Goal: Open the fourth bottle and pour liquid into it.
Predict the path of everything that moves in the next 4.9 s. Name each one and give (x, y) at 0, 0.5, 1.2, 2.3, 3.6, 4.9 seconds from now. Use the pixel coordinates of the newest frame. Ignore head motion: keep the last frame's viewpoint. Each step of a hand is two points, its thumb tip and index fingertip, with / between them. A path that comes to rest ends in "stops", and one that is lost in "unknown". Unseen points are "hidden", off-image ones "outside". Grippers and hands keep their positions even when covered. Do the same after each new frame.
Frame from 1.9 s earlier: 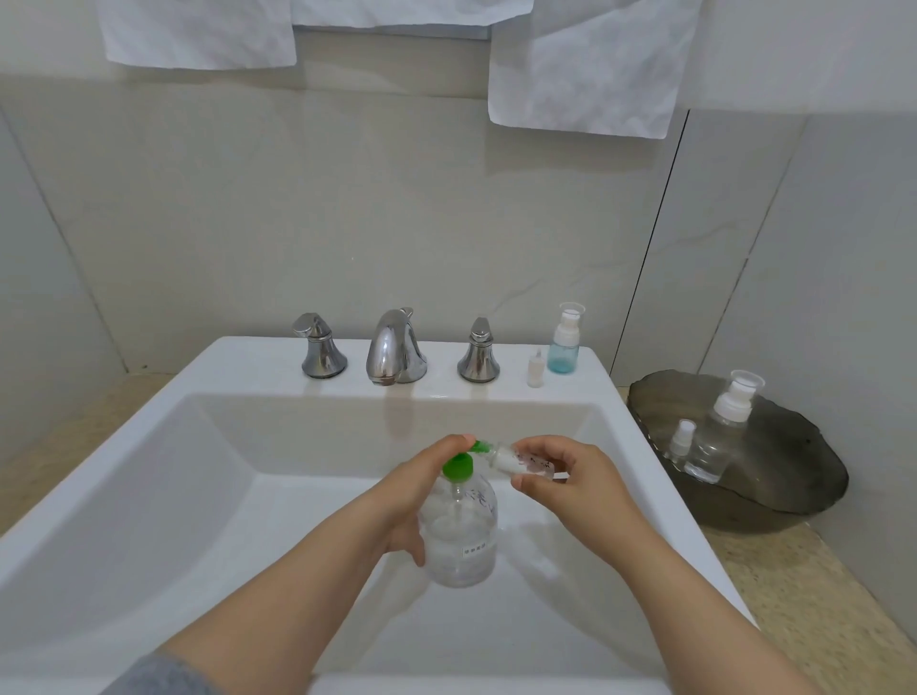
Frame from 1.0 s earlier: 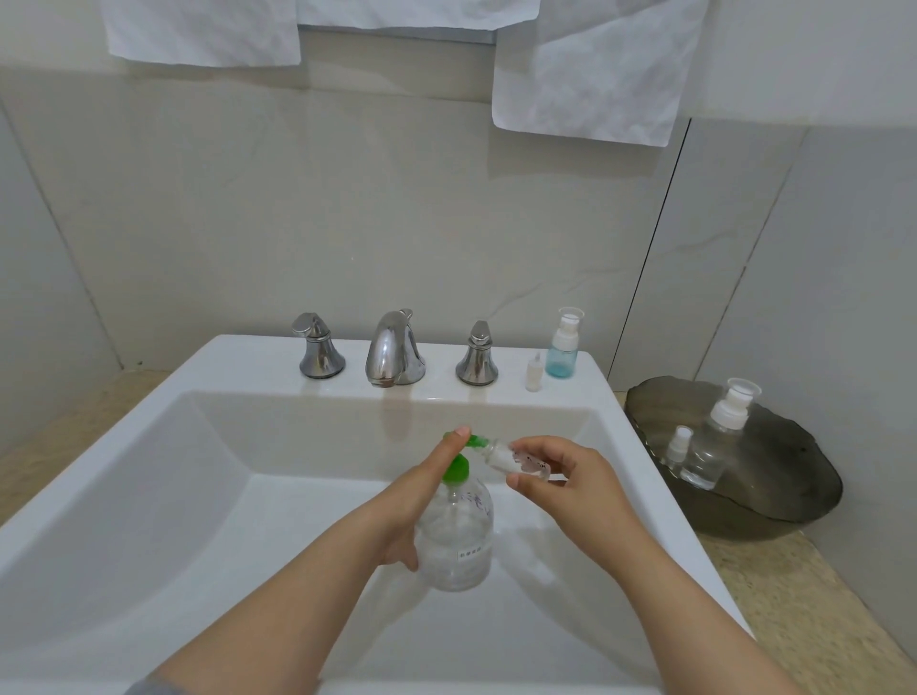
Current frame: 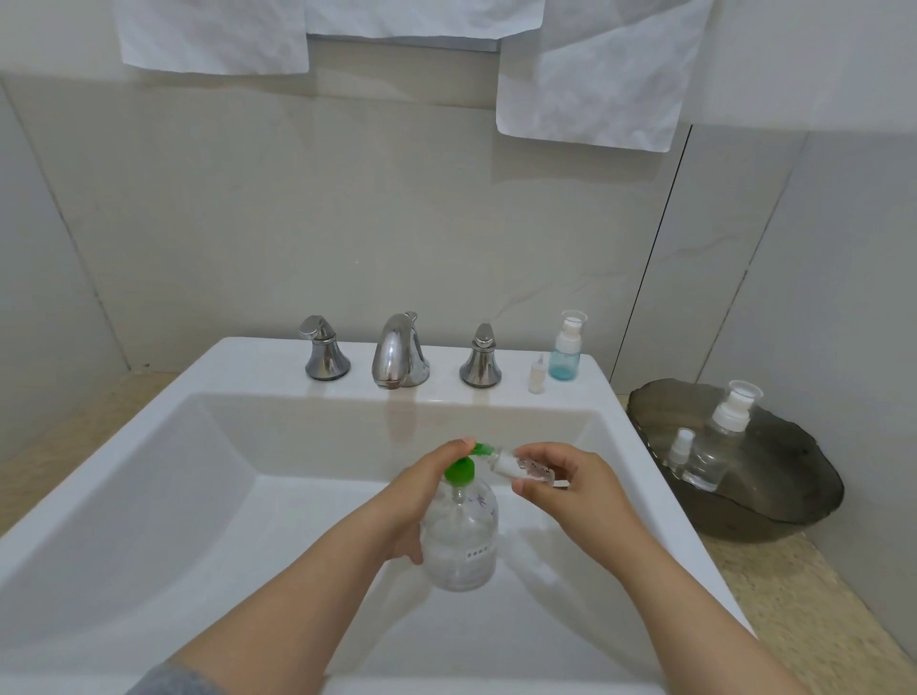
left hand: (486, 438)/(481, 464) (464, 418)/(460, 453) (488, 440)/(486, 465) (493, 428)/(481, 457) (487, 418)/(481, 452) (472, 415)/(471, 450)

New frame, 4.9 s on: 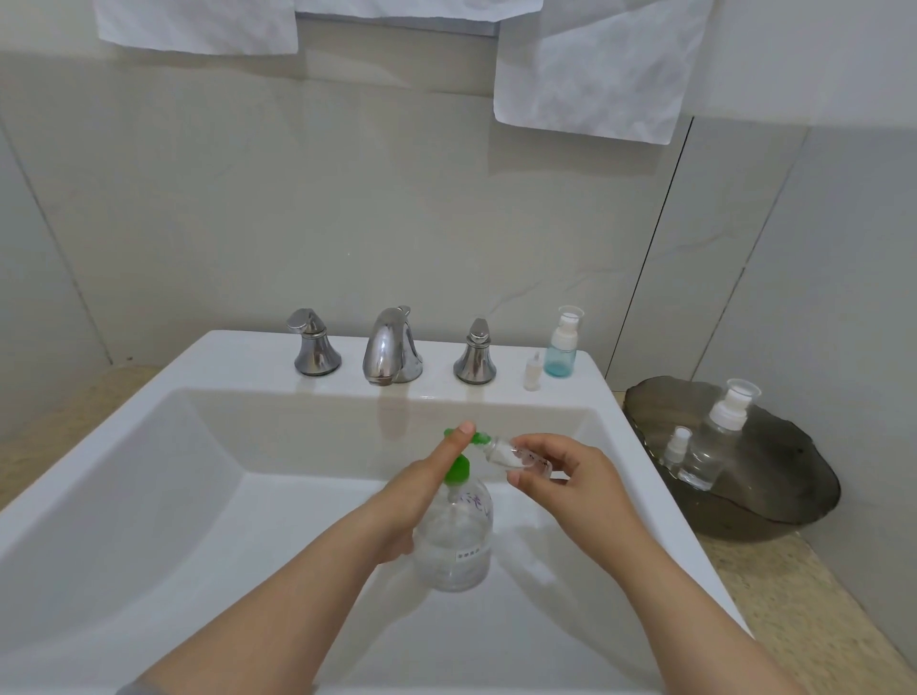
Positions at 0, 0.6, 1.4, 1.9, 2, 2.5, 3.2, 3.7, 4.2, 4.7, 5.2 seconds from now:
left hand: (466, 413)/(464, 447) (479, 444)/(481, 470) (460, 418)/(461, 447) (473, 443)/(485, 470) (473, 445)/(487, 468) (472, 434)/(484, 460) (479, 433)/(480, 461) (476, 437)/(480, 462) (480, 420)/(483, 456) (474, 446)/(480, 467) (475, 432)/(478, 465)
right hand: (510, 472)/(510, 441) (510, 482)/(505, 454) (509, 472)/(508, 443) (510, 478)/(506, 452) (509, 482)/(505, 455) (509, 478)/(505, 452) (508, 479)/(505, 455) (510, 483)/(505, 459) (507, 474)/(507, 447) (509, 487)/(504, 464) (506, 484)/(503, 460)

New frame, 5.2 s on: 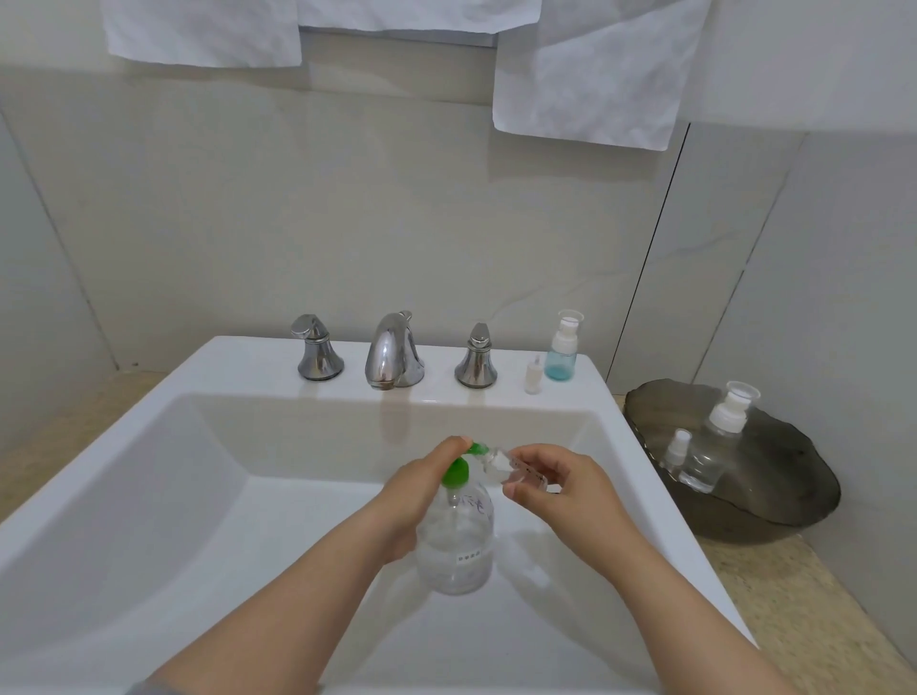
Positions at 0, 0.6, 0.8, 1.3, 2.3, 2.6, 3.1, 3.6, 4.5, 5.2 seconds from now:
right hand: (507, 486)/(504, 462) (507, 485)/(506, 463) (509, 491)/(503, 467) (508, 492)/(503, 471) (505, 487)/(500, 467) (506, 489)/(500, 468) (507, 484)/(502, 461) (507, 485)/(502, 458) (507, 486)/(501, 463) (495, 495)/(488, 473)

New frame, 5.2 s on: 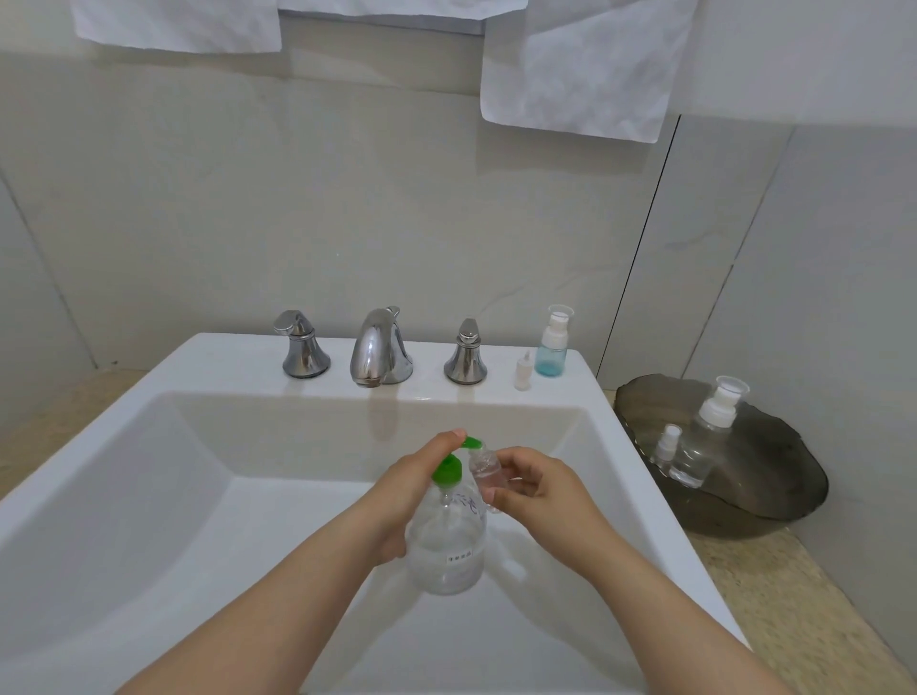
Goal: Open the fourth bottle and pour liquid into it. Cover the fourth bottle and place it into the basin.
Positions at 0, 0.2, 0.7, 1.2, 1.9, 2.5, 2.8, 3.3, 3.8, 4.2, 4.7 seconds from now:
small clear bottle: (490, 473) (491, 475) (544, 427) (605, 400) (603, 397) (526, 423) (509, 442) stops
small white spray cap: (523, 373) (523, 373) (523, 373) (523, 373) (517, 366) (449, 388) (456, 397) (456, 391) (479, 402) (484, 389) (483, 387)
left hand: (464, 439)/(479, 468) (461, 433)/(467, 463) (460, 413)/(456, 410) (521, 374)/(500, 357) (524, 365)/(519, 365) (485, 388)/(470, 377) (470, 379)/(475, 376) (477, 392)/(451, 370) (484, 404)/(496, 369) (486, 395)/(491, 357) (490, 385)/(488, 365)
right hand: (485, 493)/(477, 471) (489, 493)/(481, 469) (535, 438)/(533, 419) (593, 408)/(605, 388) (588, 404)/(603, 390) (516, 441)/(519, 421) (503, 463)/(502, 439) (505, 462)/(503, 438) (504, 461)/(496, 436) (503, 440)/(504, 415) (513, 442)/(507, 422)

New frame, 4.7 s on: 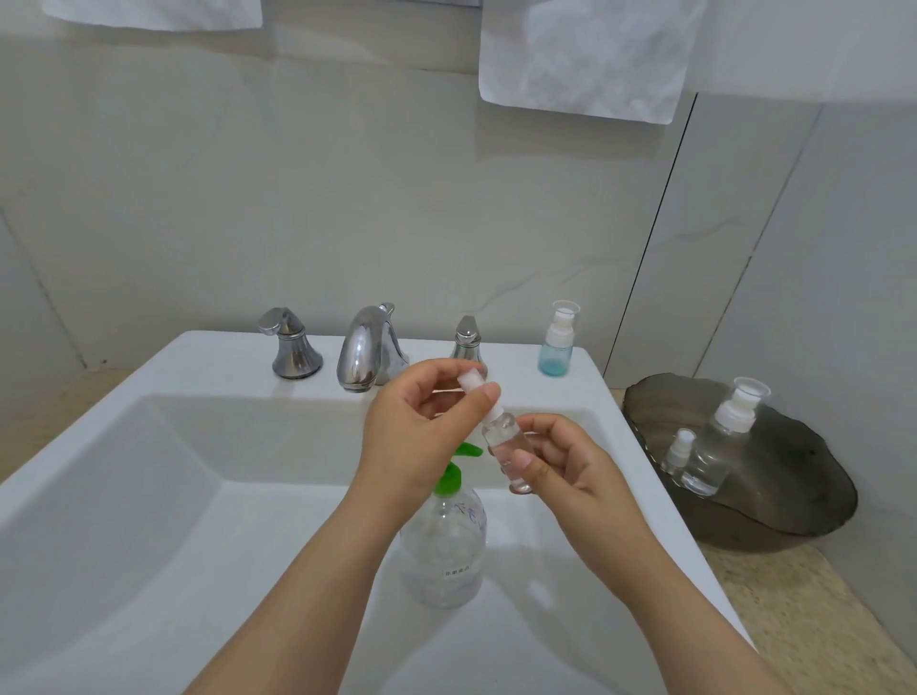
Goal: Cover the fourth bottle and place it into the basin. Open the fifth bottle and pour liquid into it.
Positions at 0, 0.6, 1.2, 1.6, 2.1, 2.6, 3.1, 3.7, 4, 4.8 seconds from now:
small clear bottle: (509, 450) (512, 448) (511, 446) (512, 444) (546, 448) (750, 471) (737, 491) (733, 496) stops
small white spray cap: (480, 393) (475, 398) (474, 398) (474, 398) (537, 403) (786, 427) (750, 470) (746, 478) stops
small blue bottle: (555, 360) (555, 360) (555, 360) (555, 360) (555, 360) (555, 360) (555, 360) (555, 360) (555, 360) (550, 432)
white pump cap with clear cover: (562, 324) (562, 324) (562, 324) (562, 324) (562, 324) (562, 324) (562, 324) (562, 324) (562, 324) (530, 382)
left hand: (488, 390)/(485, 368) (483, 388)/(481, 364) (484, 407)/(483, 358) (490, 406)/(476, 386) (507, 398)/(506, 370) (562, 458)/(571, 436) (558, 456)/(563, 442) (522, 416)/(530, 402) (468, 398)/(478, 382) (491, 389)/(481, 357)
right hand: (513, 452)/(507, 430) (512, 451)/(507, 430) (512, 448)/(509, 429) (507, 449)/(510, 427) (535, 464)/(537, 441) (745, 470)/(756, 456) (733, 489)/(752, 495) (708, 446)/(707, 421) (581, 377)/(599, 363) (529, 434)/(529, 394)

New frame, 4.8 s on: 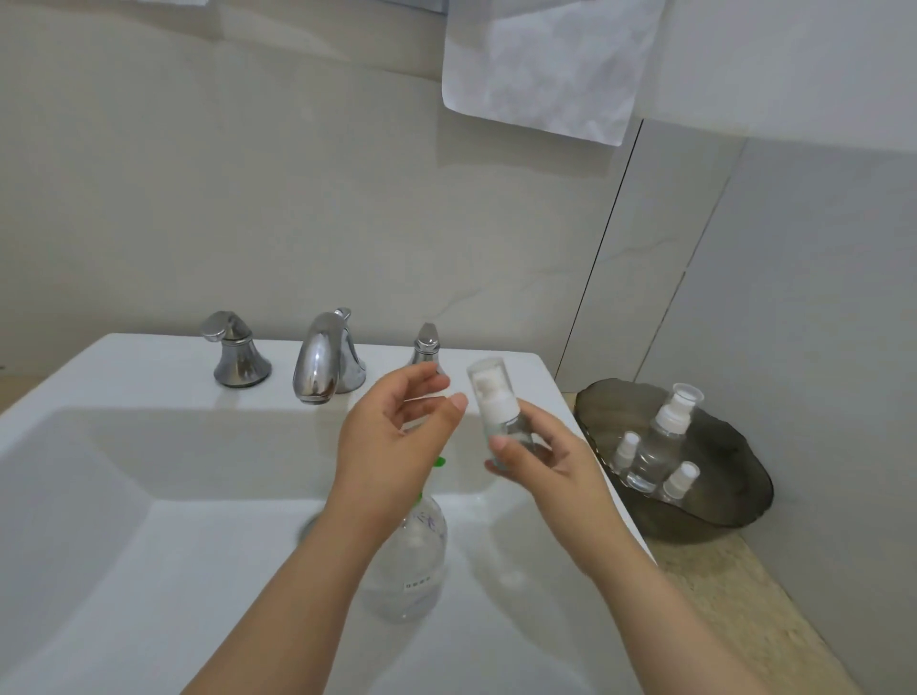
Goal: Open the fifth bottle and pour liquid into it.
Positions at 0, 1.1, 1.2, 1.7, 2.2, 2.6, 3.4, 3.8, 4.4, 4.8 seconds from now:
small blue bottle: (512, 440) (502, 456) (502, 457) (502, 455) (504, 453) (505, 452) (514, 436) (539, 424) (585, 408) (591, 402)
white pump cap with clear cover: (493, 391) (462, 418) (461, 419) (461, 420) (460, 418) (459, 417) (433, 389) (441, 379) (489, 369) (490, 377)
left hand: (455, 399)/(445, 366) (469, 421)/(456, 370) (482, 412)/(456, 375) (471, 400)/(447, 344) (460, 412)/(452, 355) (467, 418)/(459, 363) (433, 379)/(425, 380) (429, 380)/(439, 367) (487, 378)/(474, 374) (489, 382)/(476, 380)
right hand: (491, 442)/(491, 403) (486, 471)/(486, 427) (479, 472)/(484, 426) (476, 473)/(483, 426) (488, 466)/(486, 426) (488, 467)/(486, 427) (499, 444)/(505, 414) (533, 415)/(532, 405) (576, 393)/(577, 391) (581, 389)/(584, 387)

